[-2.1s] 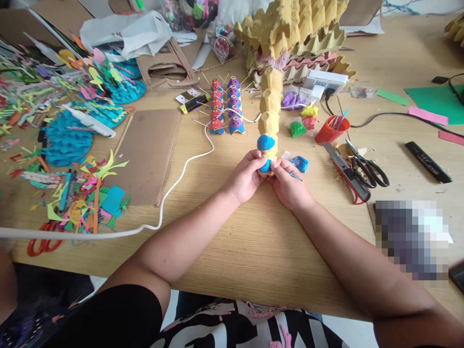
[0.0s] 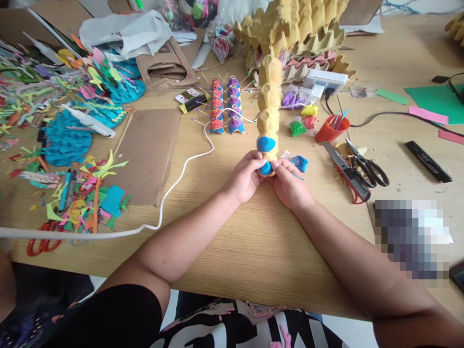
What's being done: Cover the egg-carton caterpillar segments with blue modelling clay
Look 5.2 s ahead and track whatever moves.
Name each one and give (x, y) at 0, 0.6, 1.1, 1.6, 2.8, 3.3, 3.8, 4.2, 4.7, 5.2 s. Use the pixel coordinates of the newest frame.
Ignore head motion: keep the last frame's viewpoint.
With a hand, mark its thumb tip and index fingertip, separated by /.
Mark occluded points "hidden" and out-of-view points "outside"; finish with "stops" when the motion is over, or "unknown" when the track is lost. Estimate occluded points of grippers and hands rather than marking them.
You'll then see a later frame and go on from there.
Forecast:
yellow egg-carton strip with blue clay: (269, 116) (269, 119) (267, 123) (267, 127) (280, 120) (287, 116) (280, 116) (293, 116) (290, 117) (285, 124)
left hand: (268, 157)/(258, 159) (270, 152)/(259, 158) (274, 159)/(261, 156) (273, 151)/(263, 153) (271, 150)/(262, 152) (268, 145)/(267, 160) (271, 150)/(266, 163) (277, 153)/(274, 157) stops
right hand: (272, 159)/(276, 173) (272, 160)/(273, 172) (274, 156)/(271, 170) (279, 155)/(274, 166) (286, 152)/(278, 157) (284, 153)/(276, 160) (286, 147)/(274, 159) (283, 150)/(278, 163) (280, 150)/(278, 161) (283, 146)/(278, 163)

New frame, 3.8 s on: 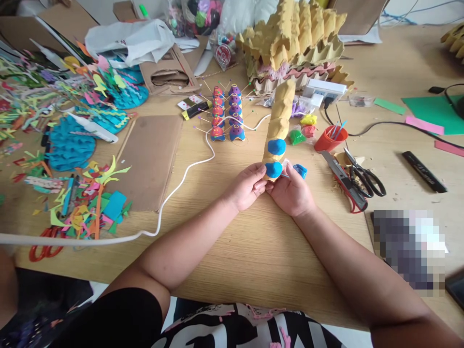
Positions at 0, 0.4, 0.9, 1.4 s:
yellow egg-carton strip with blue clay: (279, 129) (292, 129) (289, 130) (284, 136)
left hand: (271, 162)/(266, 173) (276, 164)/(273, 167) stops

